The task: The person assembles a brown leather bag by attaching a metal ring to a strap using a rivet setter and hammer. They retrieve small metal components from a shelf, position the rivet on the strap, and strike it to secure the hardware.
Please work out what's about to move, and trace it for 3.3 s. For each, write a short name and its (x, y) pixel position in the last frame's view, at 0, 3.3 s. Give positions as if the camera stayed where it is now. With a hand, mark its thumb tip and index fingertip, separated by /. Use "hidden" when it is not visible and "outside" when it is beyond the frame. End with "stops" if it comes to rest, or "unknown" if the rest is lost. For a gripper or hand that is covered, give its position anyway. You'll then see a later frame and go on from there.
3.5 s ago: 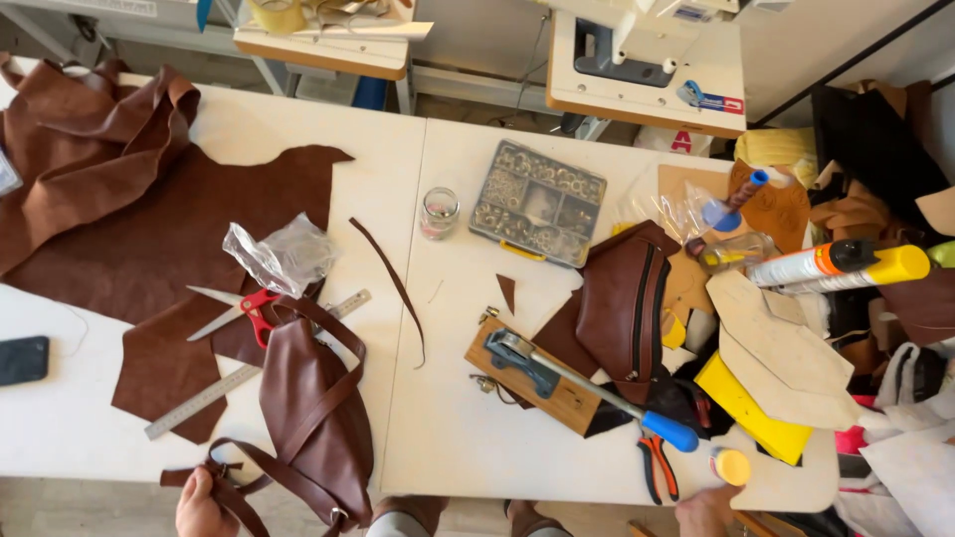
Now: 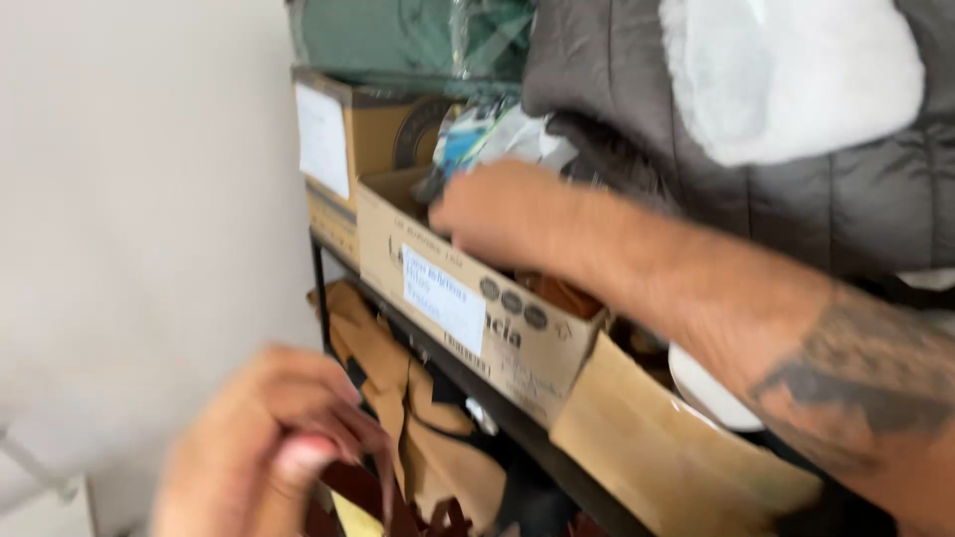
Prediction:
left hand: (308, 439)/(352, 439) (392, 279)/(410, 277)
right hand: (461, 238)/(459, 241) (428, 269)/(424, 285)

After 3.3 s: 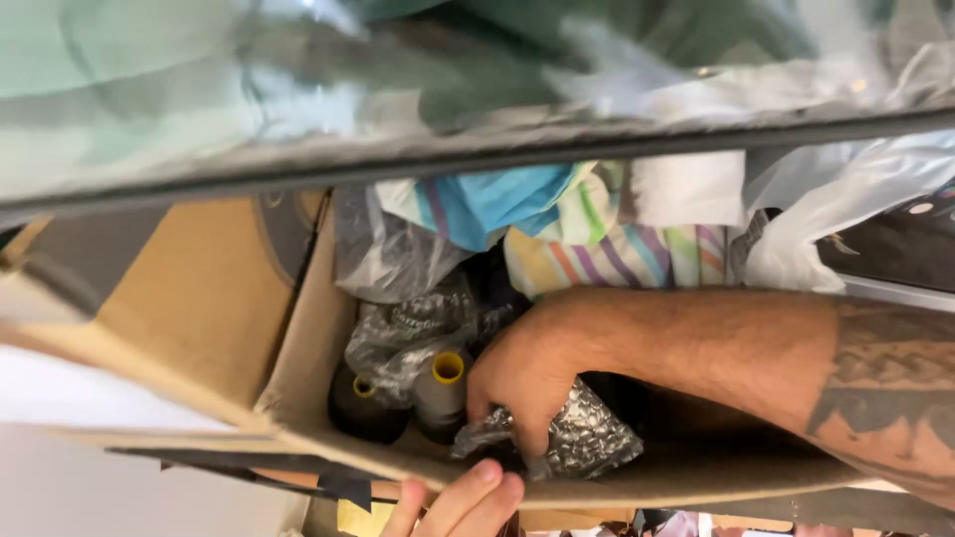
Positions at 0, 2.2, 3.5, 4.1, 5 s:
clear bag of silver rivets: (575, 433) outside outside outside hidden
left hand: (507, 531)/(518, 489) outside outside unknown
right hand: (544, 458)/(491, 438) outside outside outside unknown

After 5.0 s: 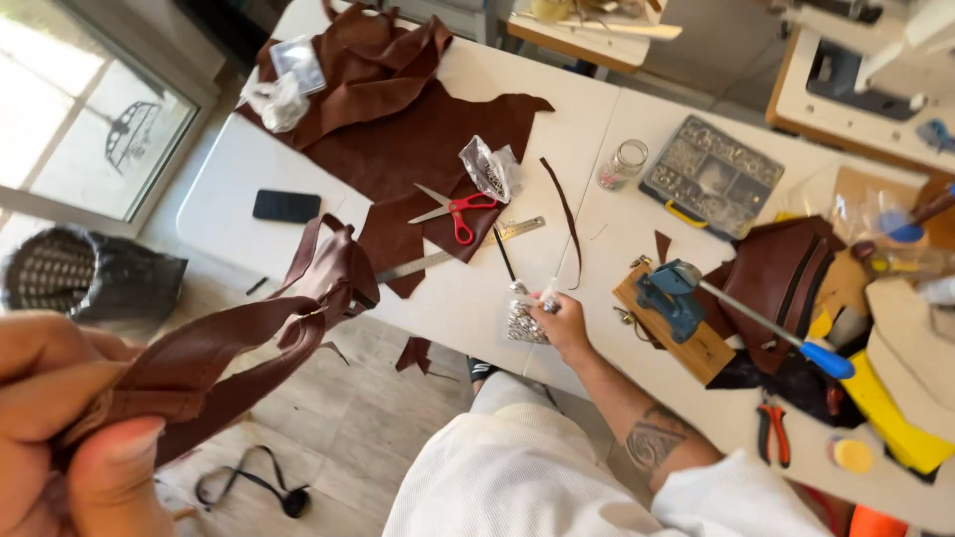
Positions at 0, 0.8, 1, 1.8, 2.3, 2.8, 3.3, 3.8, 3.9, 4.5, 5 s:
brown leather bag with strap: (331, 283) (364, 220) (368, 218) (396, 213) (392, 209) (383, 211) stops
clear bag of silver rivet caps: (521, 322) (490, 275) stops
clear bag of silver rivets: (548, 304) (511, 315) (530, 321) (563, 313) (570, 313) (570, 313) (570, 313) (562, 302) (569, 297) (597, 301) (589, 313)
small pink clip: hidden hidden (512, 299) (512, 299) (512, 299) (505, 300) (543, 278) (559, 252) stops
left hand: (131, 405)/(152, 358) (342, 190)/(338, 198) (350, 190)/(345, 196) (374, 205)/(368, 211) (366, 201)/(358, 211) (360, 206)/(353, 213) (355, 213)/(350, 219) (356, 213)/(352, 220) (360, 214)/(353, 221) (369, 216)/(362, 225) (367, 219)/(356, 228)
right hand: (531, 310)/(528, 296) (516, 314)/(531, 306) (537, 317)/(554, 314) (583, 310)/(587, 306) (537, 293)/(536, 293) (498, 300)/(505, 300) (541, 279)/(547, 283) (578, 305)/(586, 304) (580, 305)/(589, 306) (636, 331)/(634, 327) (614, 343)/(616, 340)

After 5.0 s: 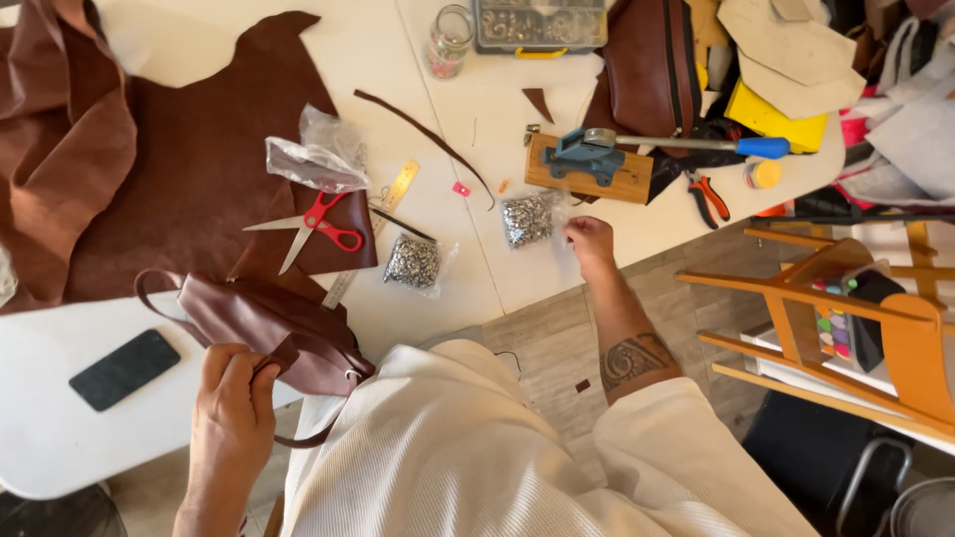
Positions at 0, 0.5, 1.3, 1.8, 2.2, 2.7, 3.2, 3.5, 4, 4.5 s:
brown leather bag with strap: (273, 331) (276, 330) (252, 335) (208, 342) (183, 360) (172, 360) (164, 359) (158, 359) (141, 366) (132, 371)
left hand: (268, 361)/(264, 375) (285, 350)/(289, 357) (284, 346)/(289, 353) (321, 357)/(313, 357) (318, 395)/(305, 380) (305, 387)/(301, 371) (312, 374)/(303, 355) (315, 382)/(301, 358) (317, 397)/(293, 369) (305, 402)/(292, 398)
right hand: (563, 226)/(564, 222) (552, 218)/(552, 209) (559, 221)/(563, 212) (333, 383)/(335, 381) (316, 394)/(320, 383) (300, 393)/(308, 382) (292, 375)/(302, 361) (288, 381)/(283, 370) (276, 396)/(284, 397) (288, 399)/(304, 409)

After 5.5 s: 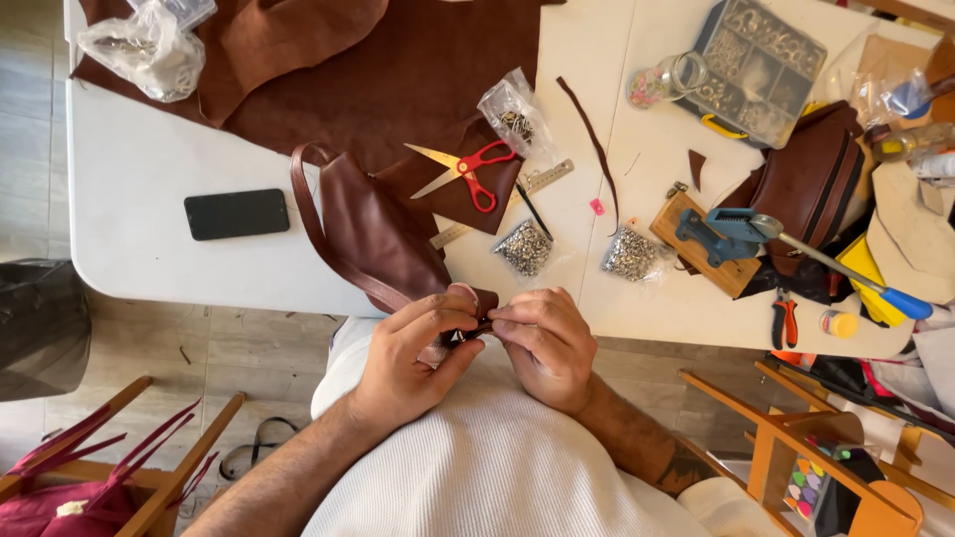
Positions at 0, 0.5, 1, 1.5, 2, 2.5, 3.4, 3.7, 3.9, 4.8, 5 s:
brown leather bag with strap: (378, 234) (390, 240) (455, 261) (485, 263) (479, 280) (457, 266) (456, 255) (455, 258) (459, 261) (444, 257) (444, 257)
clear bag of silver rivet caps: (524, 248) (524, 248) (524, 248) (524, 248) (524, 248) (524, 248) (542, 268) (542, 266) (546, 267) (554, 274) (552, 274)
left hand: (484, 338)/(479, 326) (489, 347)/(481, 336) (488, 356)/(495, 356) (501, 354)/(501, 353) (474, 342)/(474, 346) (443, 349)/(445, 349) (453, 349)/(448, 350) (457, 351)/(453, 350) (454, 350)/(455, 352) (445, 347)/(444, 349) (448, 350)/(448, 349)
right hand: (486, 318)/(492, 330) (502, 327)/(501, 331) (500, 357)/(502, 338) (513, 360)/(515, 350) (508, 323)/(507, 314) (540, 278)/(539, 279) (570, 298)/(562, 295) (558, 283)/(563, 295) (567, 284)/(567, 285) (585, 304)/(584, 306) (567, 294)/(568, 306)

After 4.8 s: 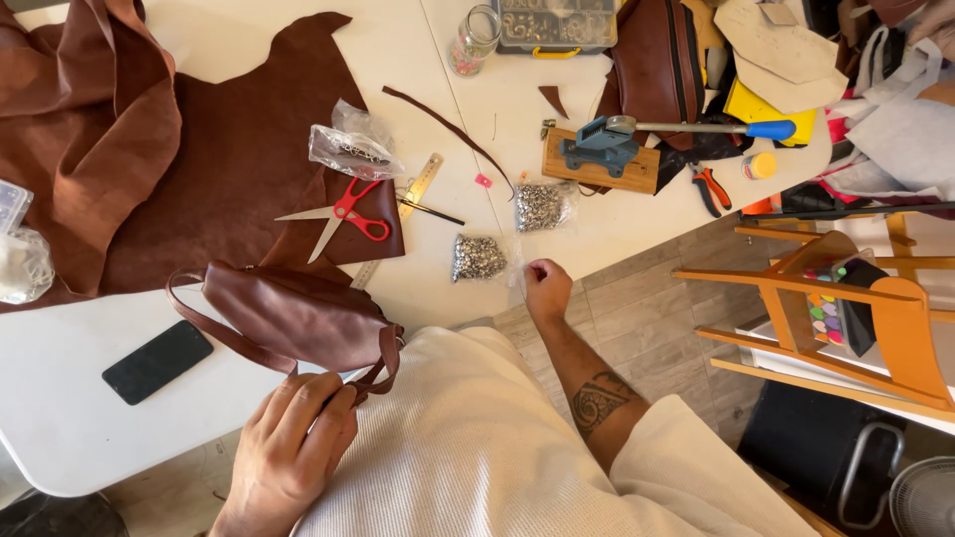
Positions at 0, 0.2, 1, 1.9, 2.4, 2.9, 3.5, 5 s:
brown leather bag with strap: (298, 316) (300, 316) (304, 313) (303, 302) (268, 325) (226, 340) (182, 356) (180, 379)
clear bag of silver rivet caps: (480, 257) (481, 257) (454, 251) (432, 240) stops
left hand: (343, 396)/(343, 397) (349, 395)/(348, 395) (345, 392)/(349, 389) (348, 398)/(346, 396) (337, 424)/(337, 424) (316, 467)/(323, 469) (298, 444)/(311, 458) (306, 457)/(315, 460)
right hand: (525, 267)/(526, 269) (506, 267)/(514, 276) (484, 258)/(480, 249) (465, 237)/(461, 229) (447, 249)/(443, 248) (332, 429)/(339, 435) (342, 447)/(344, 444) (378, 341)/(395, 344)

